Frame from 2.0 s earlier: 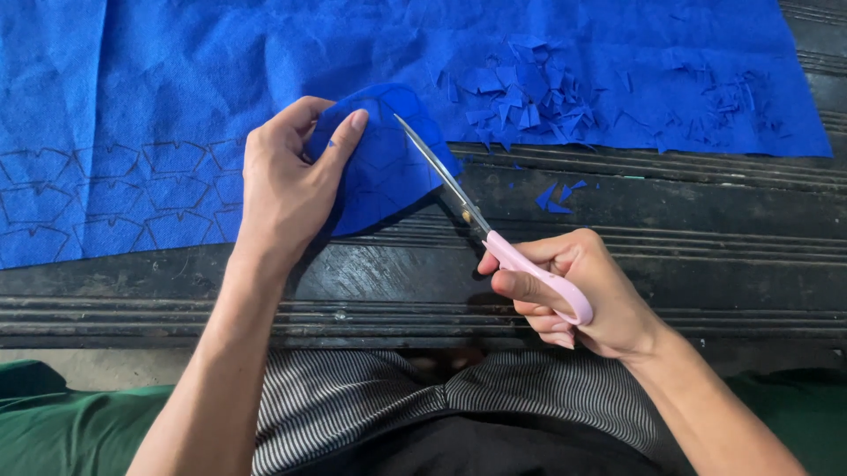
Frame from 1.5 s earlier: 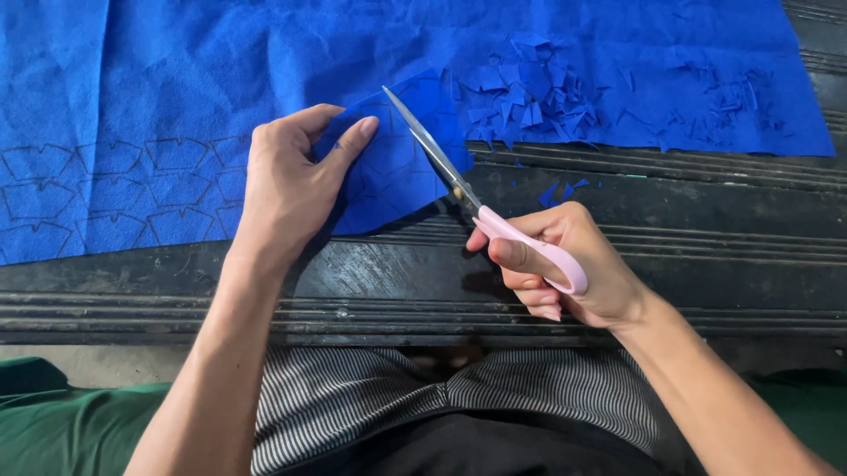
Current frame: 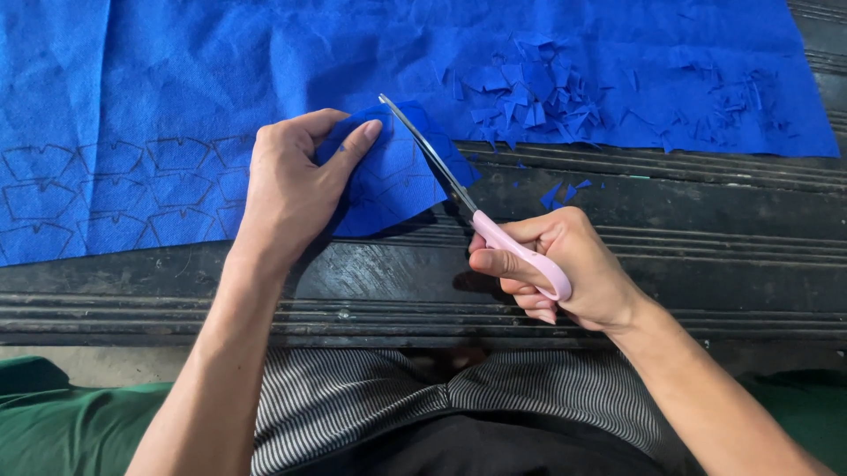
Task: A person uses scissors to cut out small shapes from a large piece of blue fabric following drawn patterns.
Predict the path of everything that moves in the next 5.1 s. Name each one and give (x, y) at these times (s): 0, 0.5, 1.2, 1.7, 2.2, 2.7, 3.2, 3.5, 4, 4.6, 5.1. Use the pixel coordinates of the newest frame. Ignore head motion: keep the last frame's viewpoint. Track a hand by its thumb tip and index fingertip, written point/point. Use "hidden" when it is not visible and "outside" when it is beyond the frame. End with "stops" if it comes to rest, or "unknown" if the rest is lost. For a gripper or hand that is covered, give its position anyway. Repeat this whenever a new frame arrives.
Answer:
pink-handled scissors: (468, 204) (467, 199) (484, 186) (502, 174) (506, 153) (487, 177) (471, 169) (477, 134) (452, 105) stops
large blue fabric sheet: (225, 77) (226, 75) (241, 55) (241, 55) (241, 55) (241, 55) (237, 56) (242, 43) (257, 36) (245, 34) (245, 34)
marked blue fabric strip: (437, 143) (437, 143) (437, 143) (421, 140) (376, 47) (440, 138) (435, 139) (435, 130) (464, 85) (432, 76) (410, 55)
bunch of blue fabric cutouts: (535, 90) (535, 90) (535, 90) (535, 90) (535, 90) (535, 90) (535, 90) (535, 90) (535, 90) (502, 75) (460, 38)
left hand: (378, 125)/(368, 157) (381, 132)/(372, 159) (399, 94)/(368, 158) (420, 143)/(390, 101) (324, 73)/(334, 97) (454, 144)/(407, 159) (442, 141)/(427, 126) (438, 138)/(429, 113) (431, 83)/(414, 123) (396, 73)/(383, 117) (362, 56)/(368, 104)
right hand: (472, 262)/(480, 268) (479, 249)/(472, 252) (484, 254)/(476, 242) (484, 263)/(474, 240) (483, 243)/(517, 217) (512, 262)/(494, 166) (507, 250)/(499, 171) (514, 216)/(503, 161) (533, 113)/(534, 71) (484, 92)/(524, 27) (453, 67)/outside

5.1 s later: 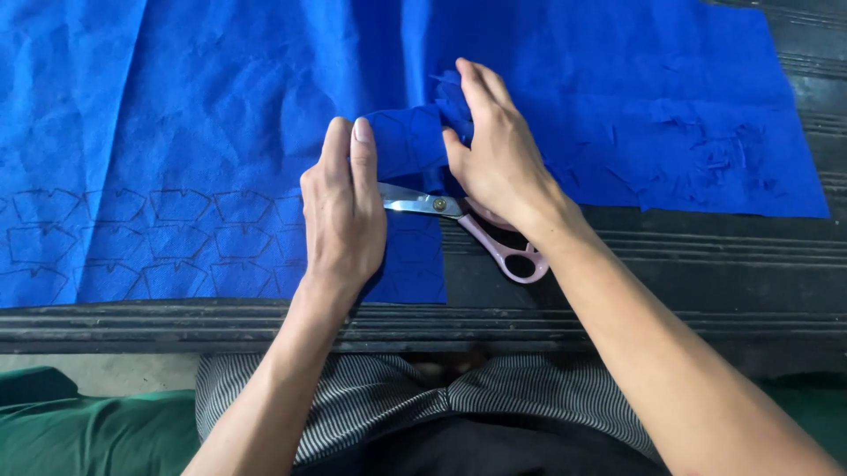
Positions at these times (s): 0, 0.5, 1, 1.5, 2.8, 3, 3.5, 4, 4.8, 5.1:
pink-handled scissors: (450, 206) (450, 206) (450, 206) (450, 206) (450, 206) (450, 206) (450, 206) (450, 206) (466, 182) (438, 182)
marked blue fabric strip: (400, 141) (375, 129) (324, 113) (332, 113) (271, 117) (284, 118) (295, 124) (299, 130) (309, 160) (312, 176)
bunch of blue fabric cutouts: (454, 103) (490, 91) (344, 105) stops
left hand: (356, 130)/(361, 170) (326, 122)/(339, 168) (270, 129)/(304, 139) (279, 113)/(308, 157) (213, 127)/(267, 131) (222, 125)/(271, 143) (238, 124)/(282, 157) (252, 99)/(268, 155) (270, 140)/(282, 113) (279, 155)/(289, 122)
right hand: (447, 128)/(462, 58) (493, 96)/(485, 74) (378, 76)/(380, 20) (453, 128)/(442, 86) (402, 115)/(383, 61) (475, 171)/(496, 144) (451, 130)/(436, 117) (415, 191)/(425, 170) (485, 212)/(493, 186) (448, 207)/(458, 179)

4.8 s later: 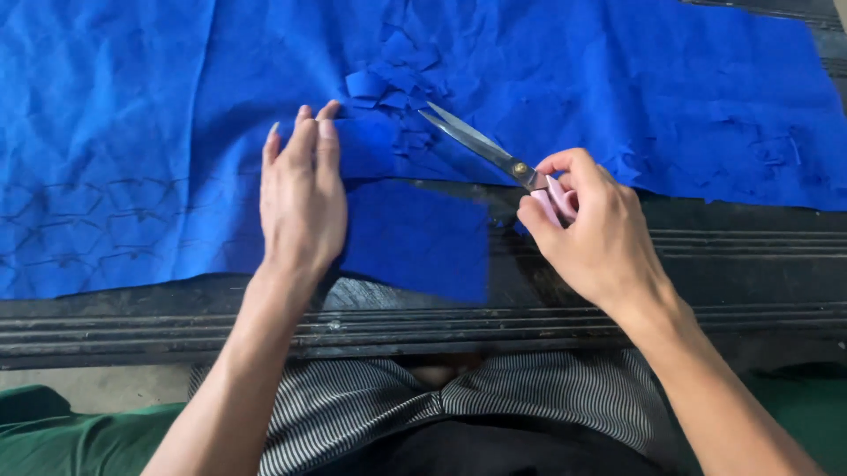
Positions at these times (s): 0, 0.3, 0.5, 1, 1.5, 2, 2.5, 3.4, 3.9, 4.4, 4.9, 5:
pink-handled scissors: (524, 173) (502, 170) (485, 170) (493, 166) (477, 134) (486, 121) (440, 158) (435, 122) (446, 106) (476, 119) (453, 111) (451, 105)
large blue fabric sheet: (318, 116) (319, 120) (324, 123) (322, 115) (341, 93) stops
marked blue fabric strip: (361, 148) (365, 163) (369, 171) (339, 158) (319, 150) (331, 146) (345, 160) (339, 163) (355, 163) (352, 171) (364, 86) (368, 83)
left hand: (328, 128)/(335, 102) (336, 142)/(343, 110) (346, 150)/(358, 146) (305, 137)/(310, 166) (297, 132)/(308, 147) (295, 124)/(312, 149) (309, 133)/(321, 166) (311, 140)/(317, 174) (325, 140)/(331, 168) (336, 140)/(333, 168) (354, 62)/(339, 78) (359, 60)/(341, 72)
right hand: (530, 204)/(539, 178) (493, 198)/(503, 171) (474, 192)/(490, 173) (464, 189)/(496, 166) (494, 154)/(469, 159) (448, 216)/(461, 124) (420, 237)/(420, 165) (404, 194)/(411, 136) (443, 168)/(458, 97) (457, 184)/(495, 131) (408, 193)/(439, 152) (407, 189)/(436, 163)

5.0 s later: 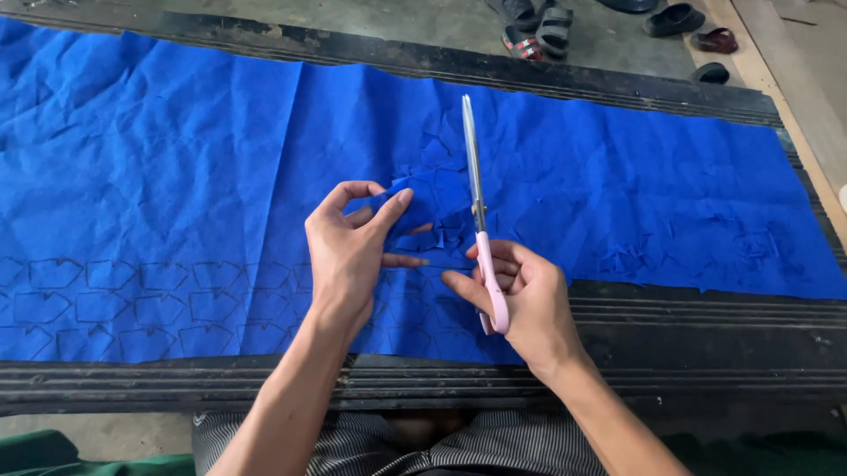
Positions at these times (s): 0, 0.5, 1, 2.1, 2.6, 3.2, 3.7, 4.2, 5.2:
pink-handled scissors: (479, 218) (479, 243) (467, 254) (467, 260) (463, 262) (464, 264) (458, 276) (449, 304) (474, 266)
marked blue fabric strip: (416, 202) (409, 170) (420, 201) (423, 199) (421, 201) (419, 204) (404, 221) (394, 252) (354, 235)
small blue fabric piece: hidden hidden hidden (468, 188) (465, 193) (463, 195) (451, 217) (435, 246) (429, 240)
left hand: (412, 189)/(394, 192) (416, 175)/(392, 179) (438, 203)/(428, 200) (439, 196)/(432, 202) (431, 199)/(419, 219) (432, 204)/(426, 211) (424, 216)/(420, 226) (417, 248)/(400, 262) (440, 255)/(425, 227)
right hand: (444, 283)/(465, 259) (468, 276)/(452, 284) (463, 293)/(440, 302) (467, 303)/(446, 308) (460, 310)/(445, 315) (459, 312)/(449, 317) (448, 315)/(451, 332) (439, 336)/(476, 368) (460, 305)/(473, 328)

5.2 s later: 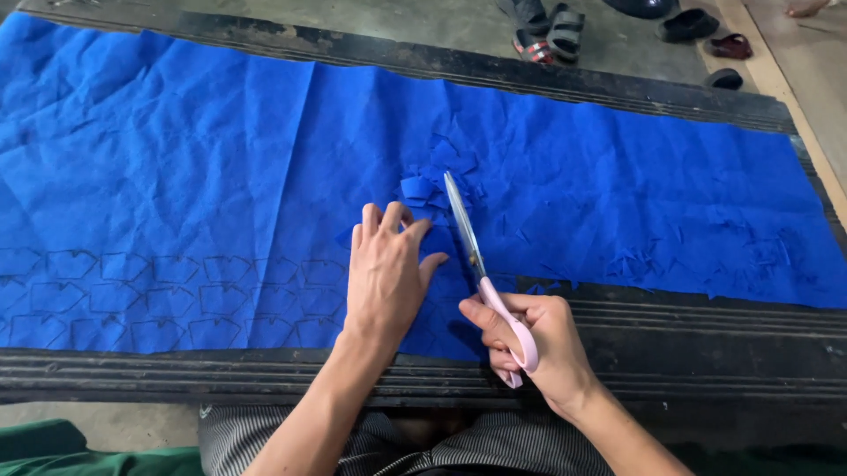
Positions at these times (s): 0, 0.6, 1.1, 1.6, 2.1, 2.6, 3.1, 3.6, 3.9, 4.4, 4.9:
pink-handled scissors: (478, 267) (476, 231) (470, 212) (469, 231) (461, 242) (464, 253) (460, 259) (461, 268) (462, 274) (459, 269) (451, 260)
small blue fabric piece: (434, 241) (445, 234) (452, 262) (427, 256) (427, 247) (432, 224) (414, 212) stops
left hand: (445, 256)/(430, 227) (441, 246)/(441, 214) (451, 290)/(447, 250) (431, 255)/(428, 251) (423, 251)/(423, 243) (430, 228)/(425, 225) (427, 218)/(414, 217) (425, 216)/(417, 216) (421, 213)/(415, 216) (425, 214)/(418, 214) (429, 208)/(420, 217)
right hand: (463, 305)/(476, 328) (459, 268)/(460, 280) (449, 259)/(462, 276) (449, 271)/(456, 283) (446, 281)/(451, 283) (450, 287)/(454, 300) (445, 295)/(454, 314) (449, 305)/(459, 319) (449, 312)/(458, 322) (449, 299)/(460, 328) (442, 284)/(454, 321)

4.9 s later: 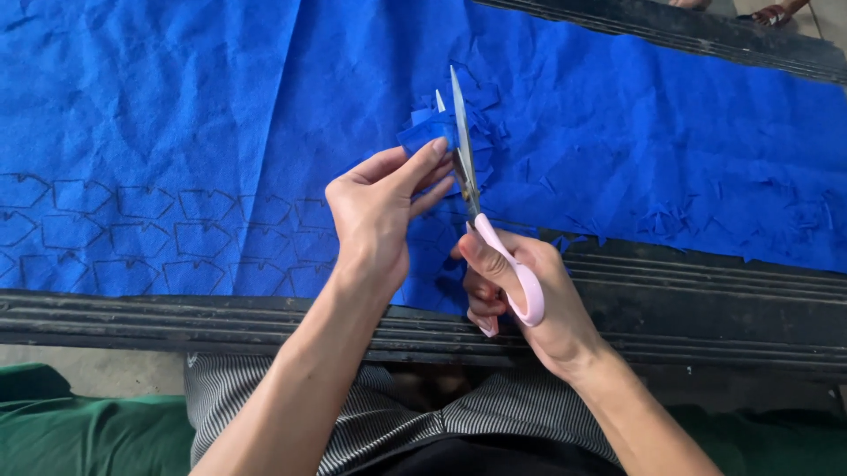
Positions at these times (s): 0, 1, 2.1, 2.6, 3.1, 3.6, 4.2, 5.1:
small blue fabric piece: (426, 139) (426, 149) (421, 146) (421, 147) (422, 149) (421, 151) (423, 152) (405, 144)
left hand: (448, 140)/(434, 152) (449, 156)/(430, 153) (440, 152)/(428, 149) (445, 156)/(432, 159) (445, 153)/(430, 165) (449, 154)/(435, 164) (448, 155)/(435, 165) (420, 153)/(421, 150)
right hand: (462, 233)/(472, 276) (454, 234)/(471, 285) (466, 233)/(460, 263) (470, 237)/(456, 259) (467, 243)/(459, 266) (467, 243)/(481, 290) (463, 247)/(482, 293) (476, 256)/(466, 265)

